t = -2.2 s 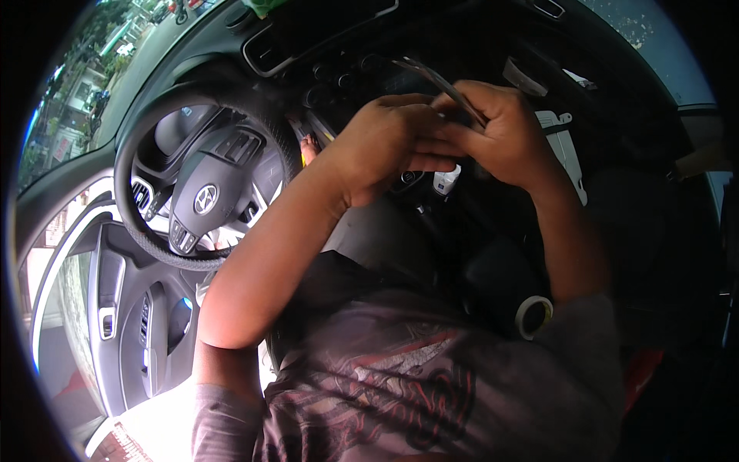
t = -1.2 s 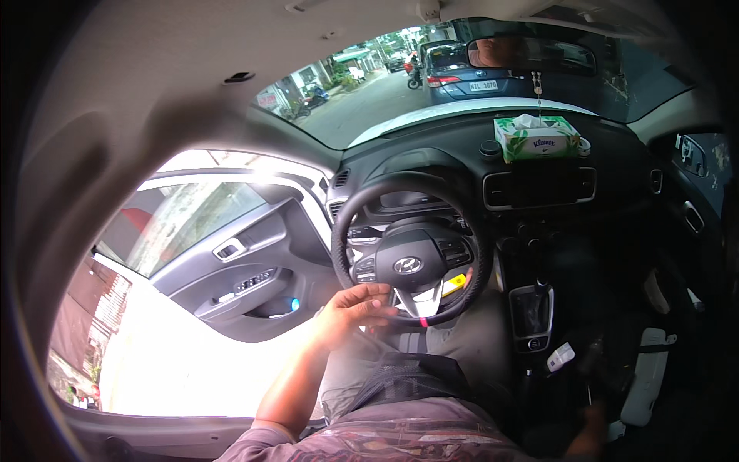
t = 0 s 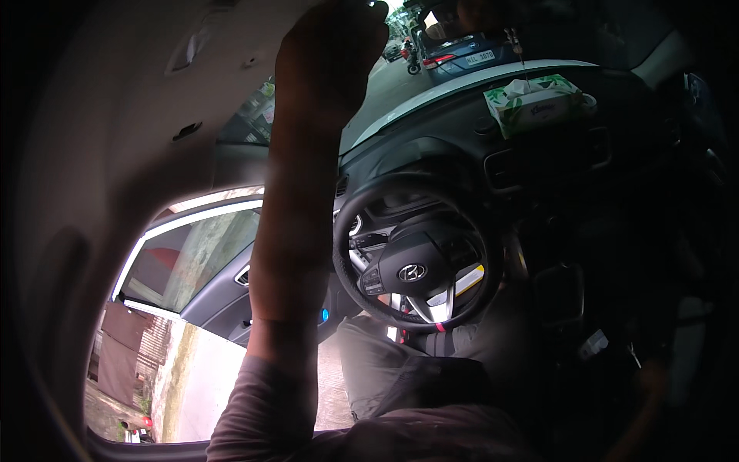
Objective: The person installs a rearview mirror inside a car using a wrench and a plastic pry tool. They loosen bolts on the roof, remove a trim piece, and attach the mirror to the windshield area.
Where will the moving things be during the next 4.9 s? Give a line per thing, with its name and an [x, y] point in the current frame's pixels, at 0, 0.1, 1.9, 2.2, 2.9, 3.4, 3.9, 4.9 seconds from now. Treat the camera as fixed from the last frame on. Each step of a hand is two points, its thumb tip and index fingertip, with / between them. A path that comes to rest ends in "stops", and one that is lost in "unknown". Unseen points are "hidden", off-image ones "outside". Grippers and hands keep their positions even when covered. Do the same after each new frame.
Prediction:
metal pry tool: [634, 356] [636, 339] [605, 276] hidden hidden hidden hidden hidden
cordless drill: hidden hidden hidden [639, 334] [637, 293] [629, 246] [457, 141] [372, 142]
left hand: [329, 25]/[345, 23] [326, 15]/[338, 14] [272, 195]/[275, 174] [245, 247]/[252, 228] [288, 268]/[291, 248] [392, 199]/[391, 156] [413, 74]/[410, 46] [396, 51]/[377, 14]
right hand: [643, 371]/[645, 366] [645, 358]/[647, 354] [619, 295]/[619, 288] [633, 361]/[633, 361] [635, 346]/[646, 327] [633, 257]/[645, 229] [473, 107]/[463, 87] [443, 88]/[434, 57]

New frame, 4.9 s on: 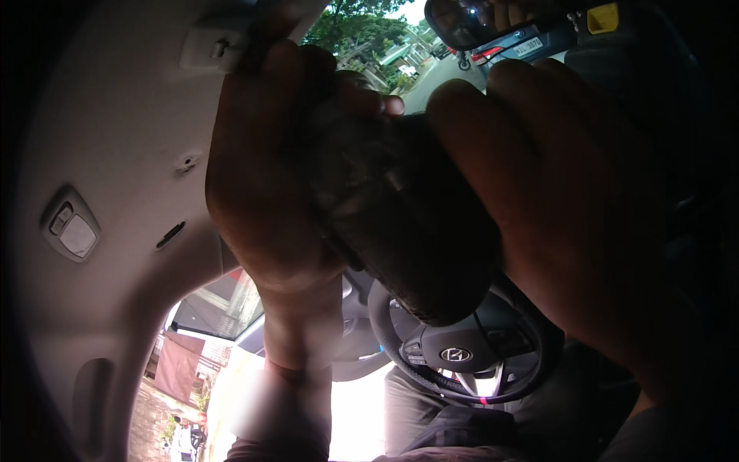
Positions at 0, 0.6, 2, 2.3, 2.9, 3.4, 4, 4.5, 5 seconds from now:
cordless drill: [404, 208] [501, 208] hidden outside outside outside [280, 385] [435, 385] hidden
left hand: [363, 113]/[317, 37] [320, 117]/[285, 40] [346, 113]/[336, 74] [336, 63]/[327, 35] [336, 47]/[320, 32] [319, 44]/[323, 30] [327, 46]/[332, 21] [324, 45]/[349, 25] [438, 310]/[459, 312]
right hand: [487, 154]/[456, 101] [465, 167]/[452, 122] [469, 169]/[465, 131] [503, 142]/[483, 105] [486, 136]/[487, 118] [501, 147]/[493, 125] [514, 143]/[512, 130] [559, 181]/[563, 166] unknown

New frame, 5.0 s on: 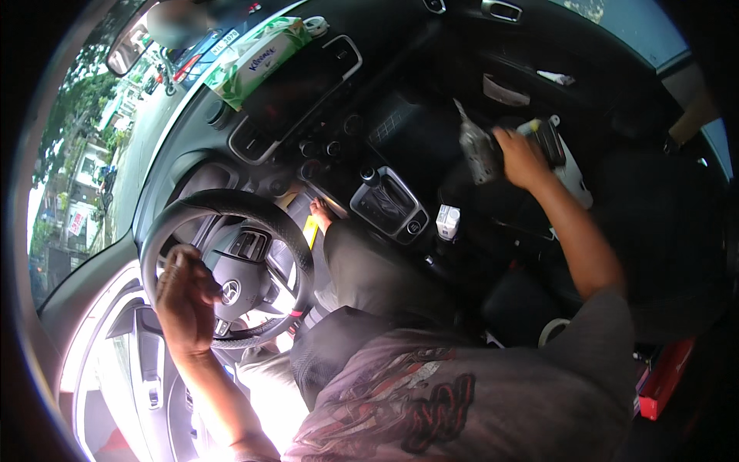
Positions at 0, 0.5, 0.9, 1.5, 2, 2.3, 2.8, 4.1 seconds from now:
cordless drill: [485, 151] [499, 195] [514, 202] hidden hidden hidden hidden hidden
left hand: [175, 253]/[190, 244] [290, 260]/[290, 247] [410, 229]/[413, 213] unknown
right hand: [507, 154]/[496, 134] [505, 209]/[510, 181] [418, 182]/[400, 202] [477, 175]/[475, 175] stops

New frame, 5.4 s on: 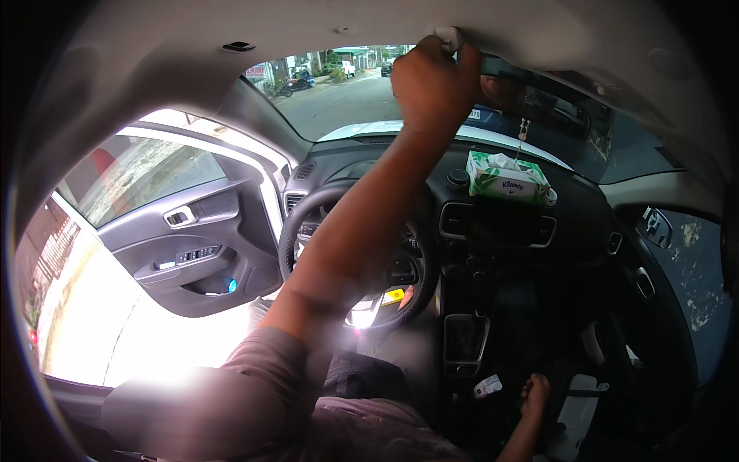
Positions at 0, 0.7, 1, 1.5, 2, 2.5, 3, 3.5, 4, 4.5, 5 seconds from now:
gray plastic sun visor clip: [447, 38] [447, 53] [450, 106] [449, 196] [442, 269] [454, 357] hidden hidden hidden hidden hidden
left hand: [469, 48]/[449, 56] [431, 18]/[450, 31] [453, 21]/[451, 47] [455, 32]/[439, 52] [441, 280]/[436, 266] [447, 371]/[456, 335] [138, 176]/[131, 148] [148, 138]/[116, 127] [140, 146]/[113, 117] [147, 151]/[123, 112] [148, 213]/[150, 194]
right hand: [534, 375]/[533, 375] [535, 377]/[533, 378] [535, 377]/[533, 377] [535, 375]/[534, 375] [541, 366]/[537, 367] [470, 358]/[456, 352] [532, 401]/[531, 409] [517, 402]/[521, 406] [522, 407]/[527, 405] [502, 279]/[514, 263] [572, 348]/[576, 344]

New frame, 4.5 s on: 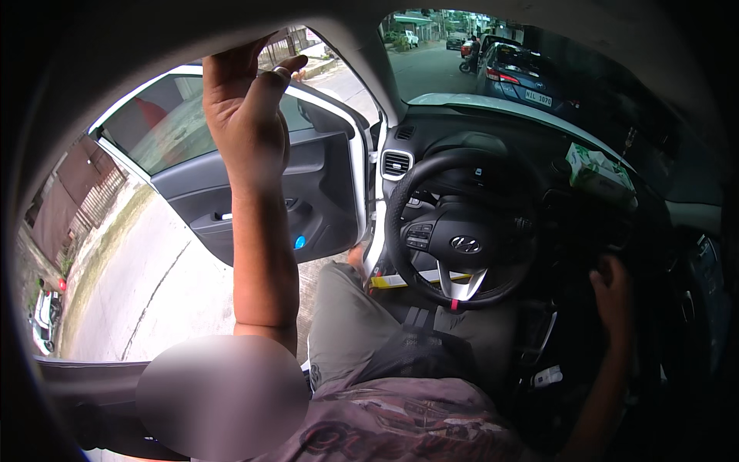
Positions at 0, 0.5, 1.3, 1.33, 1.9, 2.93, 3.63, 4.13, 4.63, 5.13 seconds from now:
metal pry tool: hidden hidden hidden hidden [610, 271] [328, 109] [317, 96] [297, 98] [327, 104] [321, 102]
gray pillar trim panel: [372, 64] [372, 64] [372, 64] [372, 64] [372, 64] [372, 64] [372, 64] [372, 64] [372, 64] [389, 55]
left hand: [272, 69]/[241, 16] [238, 154]/[239, 134] [326, 225]/[329, 211] [324, 225]/[327, 212] [387, 265]/[397, 249] [328, 179]/[317, 135] [316, 158]/[316, 117] [304, 137]/[303, 105] [333, 148]/[330, 119] [327, 135]/[328, 111]
right hand: [594, 272]/[604, 258] [630, 351]/[632, 347] [548, 440]/[555, 438] [552, 440]/[560, 438] [589, 328]/[587, 324] [329, 104]/[330, 106] [341, 94]/[347, 80] [398, 75]/[337, 44] [393, 63]/[350, 41] [399, 53]/[351, 36]

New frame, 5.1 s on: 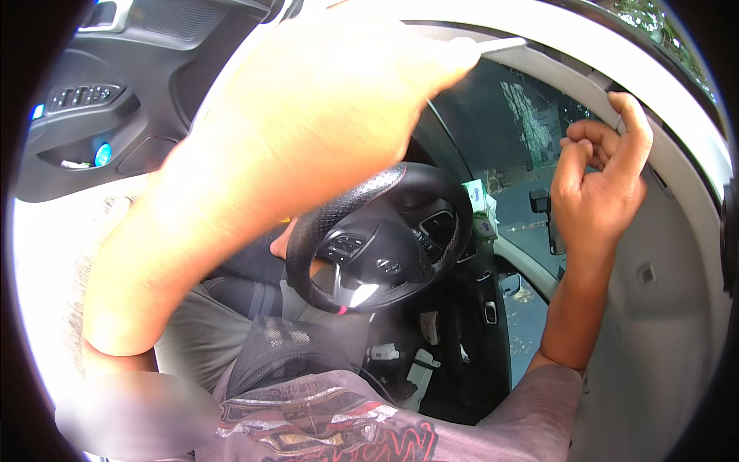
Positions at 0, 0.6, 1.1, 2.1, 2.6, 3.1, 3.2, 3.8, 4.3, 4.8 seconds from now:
metal pry tool: [491, 46] [492, 64] [463, 63] [504, 66] [504, 70] [503, 63] [503, 61] [483, 97] [473, 99] [457, 101]
gray pillar trim panel: [525, 60] [511, 64] [499, 60] [497, 60] [492, 56] [520, 68] [517, 67] [509, 64] stops
left hand: [409, 82]/[466, 60] [447, 117]/[474, 77] [408, 113]/[436, 78] [441, 111]/[476, 77] [438, 115]/[472, 81] [442, 90]/[485, 67] [438, 91]/[482, 66] [361, 173]/[422, 119] [333, 188]/[397, 129] [334, 197]/[394, 135]
right hand: [583, 139]/[612, 93] [529, 152]/[553, 126] [565, 72]/[592, 63] [559, 78]/[573, 73] [560, 81]/[573, 74] [591, 93]/[599, 70] [590, 94]/[605, 74] [580, 103]/[612, 108] [618, 113]/[607, 103] [635, 119]/[607, 107]

